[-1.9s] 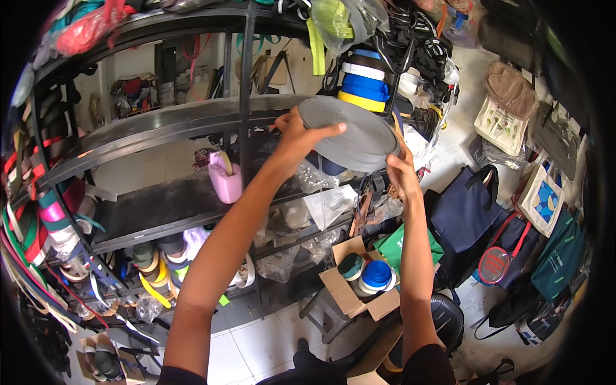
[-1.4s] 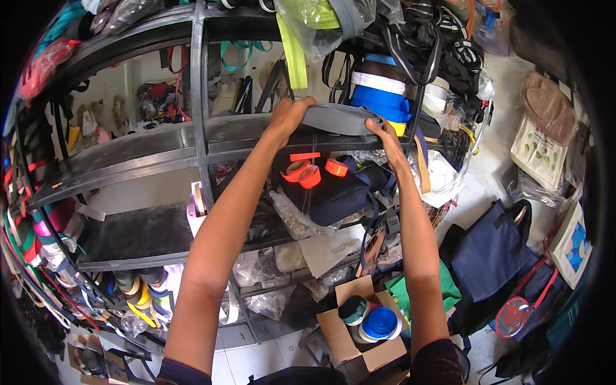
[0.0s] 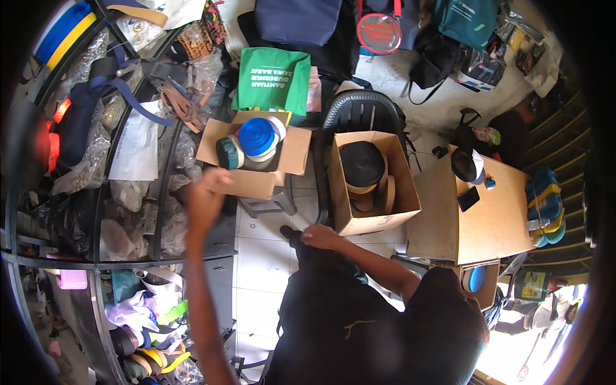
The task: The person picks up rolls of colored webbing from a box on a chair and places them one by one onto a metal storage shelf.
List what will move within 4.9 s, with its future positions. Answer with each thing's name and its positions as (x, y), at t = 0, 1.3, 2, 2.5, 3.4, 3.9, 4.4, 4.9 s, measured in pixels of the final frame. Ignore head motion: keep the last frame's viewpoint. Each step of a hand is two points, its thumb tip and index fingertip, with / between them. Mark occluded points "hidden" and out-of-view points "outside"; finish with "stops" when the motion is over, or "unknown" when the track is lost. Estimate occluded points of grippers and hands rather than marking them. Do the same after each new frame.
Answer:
black webbing roll: (361, 164) (359, 164) (359, 167) (366, 170) (367, 164) (119, 158) (26, 103) hidden
left hand: (225, 178)/(226, 179) (352, 181)/(333, 183) (353, 180)/(334, 189) (342, 184)/(337, 194) (341, 168)/(326, 173) (84, 200)/(75, 201) unknown
right hand: (303, 238)/(303, 239) (369, 167)/(377, 157) (367, 161)/(372, 157) (373, 173)/(378, 163) (388, 143)/(376, 148) (176, 60)/(165, 58) unknown

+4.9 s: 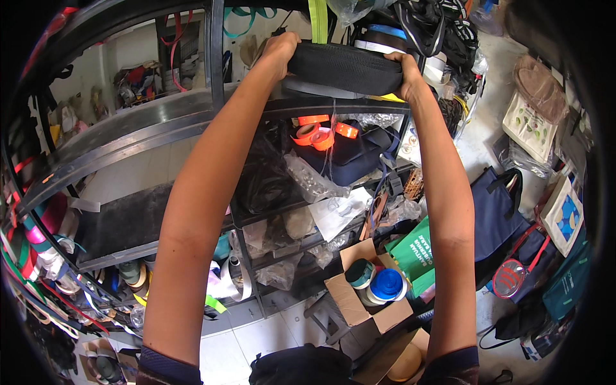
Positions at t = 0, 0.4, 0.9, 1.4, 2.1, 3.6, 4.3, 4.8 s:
black webbing roll: (345, 68) (333, 70) (321, 74) (325, 75) (329, 77) hidden hidden hidden
left hand: (297, 38)/(296, 45) (294, 42)/(290, 49) (286, 52)/(284, 58) (294, 50)/(289, 55) (309, 40)/(303, 39) (390, 383)/(388, 384) (380, 367)/(372, 368) (387, 381)/(377, 381)
right hand: (387, 54)/(379, 58) (369, 56)/(365, 59) (361, 59)/(355, 61) (363, 61)/(369, 66) (365, 46)/(362, 50) outside (417, 368)/(424, 368) (419, 377)/(423, 382)

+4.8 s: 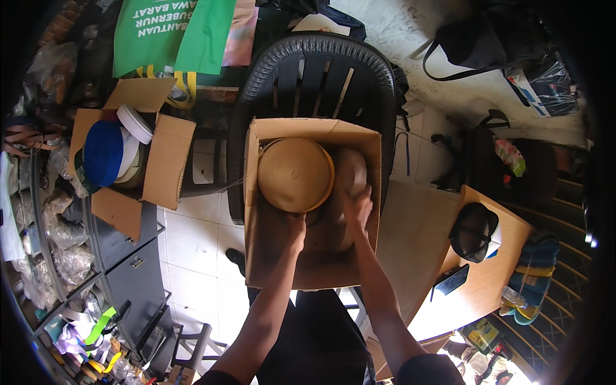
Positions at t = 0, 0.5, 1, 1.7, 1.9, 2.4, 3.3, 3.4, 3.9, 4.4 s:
taupe webbing roll: (346, 193) (357, 235) (261, 263) hidden hidden hidden hidden hidden hidden hidden
left hand: (306, 209)/(297, 211) (321, 226)/(314, 212) (234, 242)/(214, 214) unknown
right hand: (343, 190)/(361, 189) (391, 246)/(401, 220) (323, 234)/(327, 191) unknown

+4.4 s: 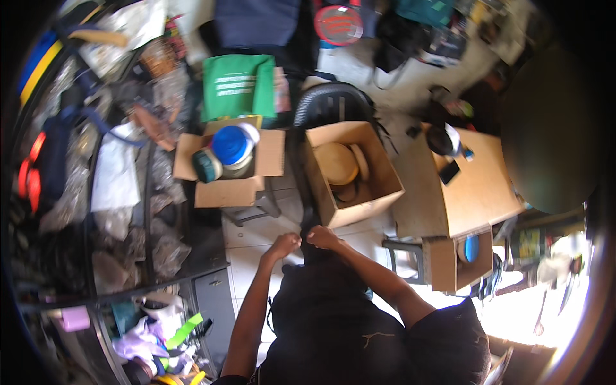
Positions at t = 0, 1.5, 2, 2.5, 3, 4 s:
beige webbing roll: (360, 162) (356, 157) (381, 152) (314, 158) (119, 132) hidden
left hand: (300, 242)/(300, 239) (367, 198)/(364, 201) (356, 176)/(355, 190) (286, 172)/(280, 172) (68, 200)/(60, 202) unknown
right hand: (308, 237)/(308, 236) (351, 171)/(356, 167) (396, 163)/(394, 160) (347, 148)/(341, 139) (167, 62)/(160, 62) unknown

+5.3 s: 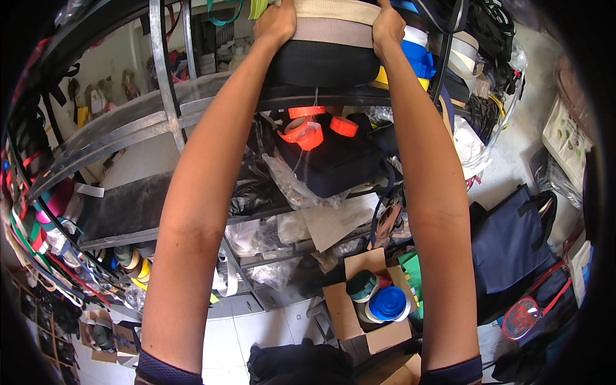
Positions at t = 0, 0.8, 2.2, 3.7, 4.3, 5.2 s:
golden tan webbing roll: (394, 382) (394, 382) (390, 381) outside outside outside
left hand: outside/(276, 13) (308, 376)/(310, 374) (373, 383)/(367, 376) outside outside (410, 382)/(405, 383)
right hand: outside/(380, 9) outside outside outside outside outside

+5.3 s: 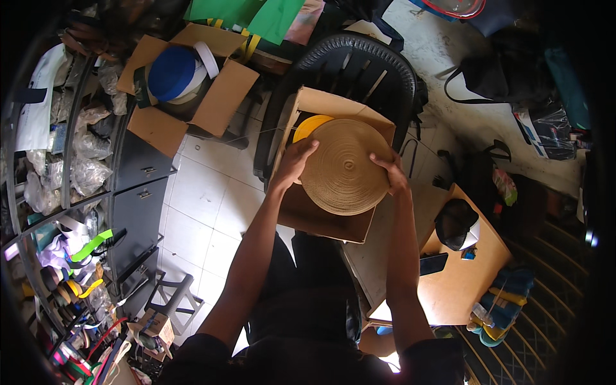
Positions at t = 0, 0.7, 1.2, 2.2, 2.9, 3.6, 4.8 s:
golden tan webbing roll: (347, 166) (344, 159) (353, 156) (334, 146) (165, 206) (89, 268) hidden
left hand: (314, 139)/(317, 141) (324, 154)/(322, 152) (319, 147)/(312, 151) (280, 139)/(278, 129) (94, 225)/(109, 197) (79, 279)/(84, 254) unknown
right hand: (374, 156)/(376, 143) (377, 172)/(376, 167) (380, 167)/(389, 160) (385, 142)/(394, 123) (241, 221)/(261, 168) (113, 292)/(113, 263) unknown

